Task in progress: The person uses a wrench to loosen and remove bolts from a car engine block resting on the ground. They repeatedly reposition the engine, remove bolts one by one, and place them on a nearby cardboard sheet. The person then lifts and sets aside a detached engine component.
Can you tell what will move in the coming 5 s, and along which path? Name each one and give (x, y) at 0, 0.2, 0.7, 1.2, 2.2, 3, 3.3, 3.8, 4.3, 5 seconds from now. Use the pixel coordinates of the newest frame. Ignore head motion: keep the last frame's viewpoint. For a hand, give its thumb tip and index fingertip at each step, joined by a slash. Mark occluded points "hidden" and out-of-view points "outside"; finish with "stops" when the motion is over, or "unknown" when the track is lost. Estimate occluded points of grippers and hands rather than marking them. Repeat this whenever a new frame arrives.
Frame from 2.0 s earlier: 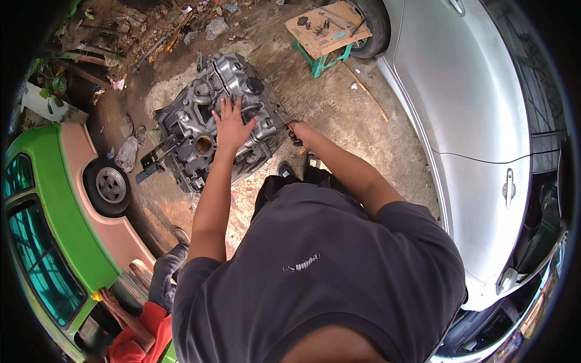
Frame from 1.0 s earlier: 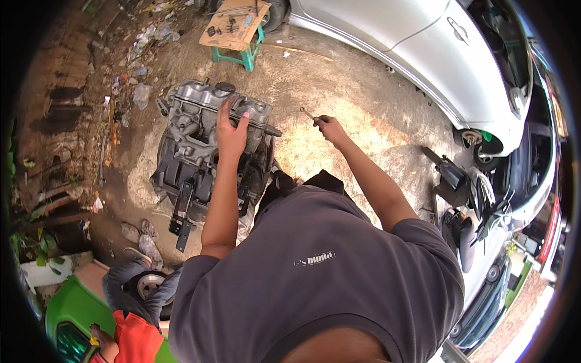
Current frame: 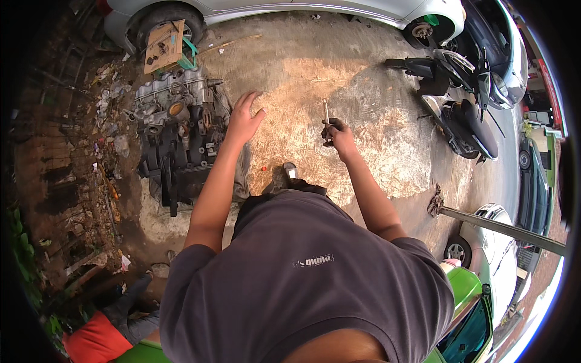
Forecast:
metal ring wrench: (327, 116) (317, 128) (284, 167) (255, 163) (200, 189) (142, 162) (136, 157) (134, 142) (167, 158) (201, 148)
left hand: (265, 109)/(259, 92) (251, 124)/(246, 107) (214, 151)/(213, 132) (177, 160)/(174, 143) (128, 163)/(129, 150) (109, 132)/(113, 123) (104, 126)/(108, 117) (99, 128)/(102, 119) (104, 177)/(103, 168) (134, 187)/(130, 176)
right hand: (328, 127)/(323, 123) (316, 140)/(312, 135) (283, 178)/(280, 174) (255, 176)/(253, 171) (199, 200)/(198, 194) (139, 172)/(142, 166) (132, 166)/(135, 161) (134, 153)/(134, 148) (170, 169)/(171, 164) (208, 155)/(211, 152)

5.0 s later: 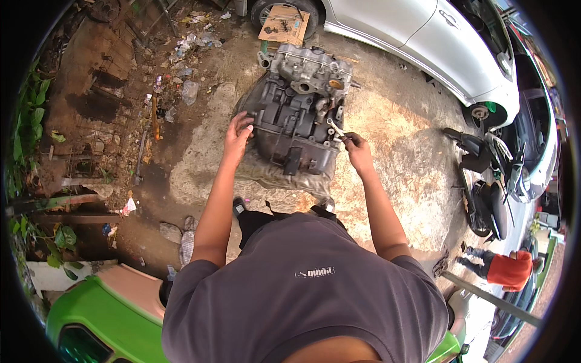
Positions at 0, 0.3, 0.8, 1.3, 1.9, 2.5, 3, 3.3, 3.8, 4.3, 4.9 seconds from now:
metal ring wrench: (338, 130) (370, 127) (363, 91) (343, 78) (337, 52) (331, 81) (336, 86) (332, 86) (319, 79) (326, 69) (336, 72)
left hand: (251, 126)/(247, 113) (292, 129)/(286, 121) (313, 100)/(306, 91) (319, 81)/(309, 72) (329, 64)/(314, 62) (331, 76)/(315, 76) (332, 78)/(316, 78) (333, 77)/(317, 77) (333, 77)/(317, 77) (331, 74)/(316, 74) (332, 72)/(316, 73)
right hand: (344, 138)/(343, 137) (375, 133)/(372, 134) (370, 98)/(368, 97) (352, 77)/(348, 76) (343, 52)/(342, 55) (334, 77)/(337, 82) (335, 84)/(340, 89) (332, 84)/(332, 89) (321, 76)/(313, 77) (329, 62)/(323, 64) (334, 71)/(338, 75)

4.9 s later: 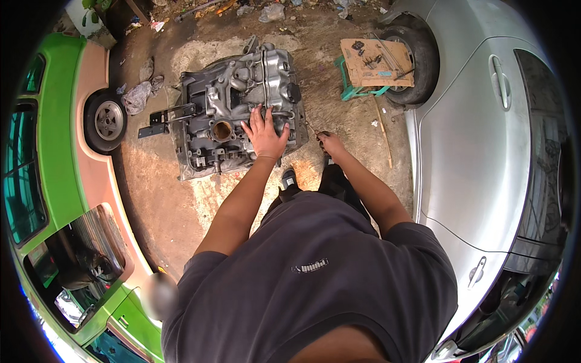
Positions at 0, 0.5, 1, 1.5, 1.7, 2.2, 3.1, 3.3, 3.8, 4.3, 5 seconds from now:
metal ring wrench: (318, 135) (300, 141) (299, 120) (307, 122) (300, 131) (300, 139) (307, 120) (315, 127) (305, 134) (306, 139) (299, 120)
right hand: (316, 132)/(317, 139) (301, 137)/(301, 145) (305, 118)/(301, 111) (309, 122)/(311, 127) (304, 130)/(306, 136) (300, 137)/(301, 148) (315, 119)/(311, 114) (316, 126)/(317, 128) (307, 134)/(307, 145) (305, 133)/(304, 143) (307, 114)/(300, 109)

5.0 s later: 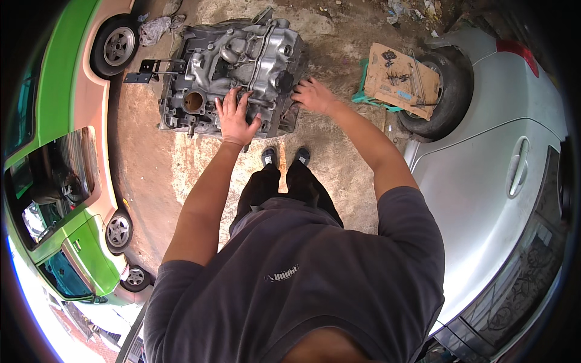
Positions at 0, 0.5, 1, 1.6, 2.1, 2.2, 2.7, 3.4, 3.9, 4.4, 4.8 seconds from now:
metal ring wrench: (290, 109) (300, 119) (288, 124) (292, 116) (293, 109) (304, 109) (287, 122) (297, 114) (301, 112) (290, 124) (285, 124)
right hand: (299, 105)/(295, 98) (301, 122)/(301, 127) (289, 126)/(289, 135) (292, 118)/(293, 116) (301, 108)/(305, 100) (304, 111)/(311, 110) (288, 125)/(288, 136) (297, 115)/(300, 110) (304, 115)/(308, 112) (294, 128)/(292, 134) (287, 128)/(286, 138)

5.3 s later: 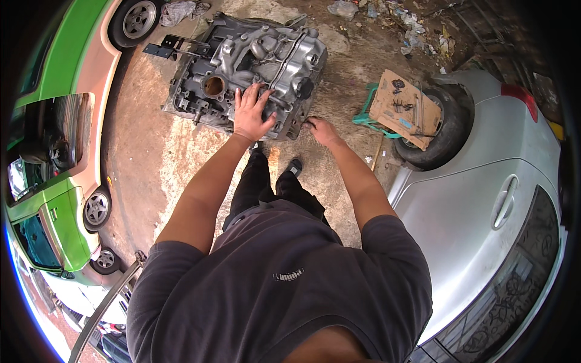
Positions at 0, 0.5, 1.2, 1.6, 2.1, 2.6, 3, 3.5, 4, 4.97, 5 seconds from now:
metal ring wrench: (305, 123) (302, 118) (295, 129) (292, 131) (301, 115) (300, 123) (298, 118) (302, 127) (296, 135) (299, 115) (300, 114)
right hand: (306, 124)/(306, 120) (313, 119)/(312, 112) (296, 131)/(294, 140) (293, 129)/(287, 139) (308, 118)/(308, 110) (296, 120)/(297, 120) (291, 119)/(296, 112) (303, 124)/(299, 129) (295, 131)/(289, 135) (313, 110)/(310, 105) (316, 110)/(313, 105)

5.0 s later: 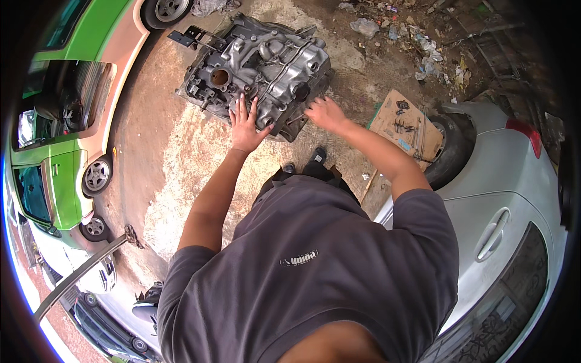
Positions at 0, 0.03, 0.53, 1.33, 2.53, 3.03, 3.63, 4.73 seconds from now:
metal ring wrench: (297, 118) (298, 118) (312, 122) (286, 132) (307, 127) (289, 131) (301, 121) (297, 132)
left hand: (272, 124)/(255, 96) (273, 125)/(254, 96) (277, 129)/(252, 102) (275, 131)/(249, 105) stops
right hand: (311, 116)/(309, 111) (313, 116)/(311, 111) (315, 127)/(315, 127) (287, 132)/(283, 137) (308, 129)/(309, 135) (290, 132)/(286, 142) (300, 123)/(302, 121) (300, 132)/(297, 141)

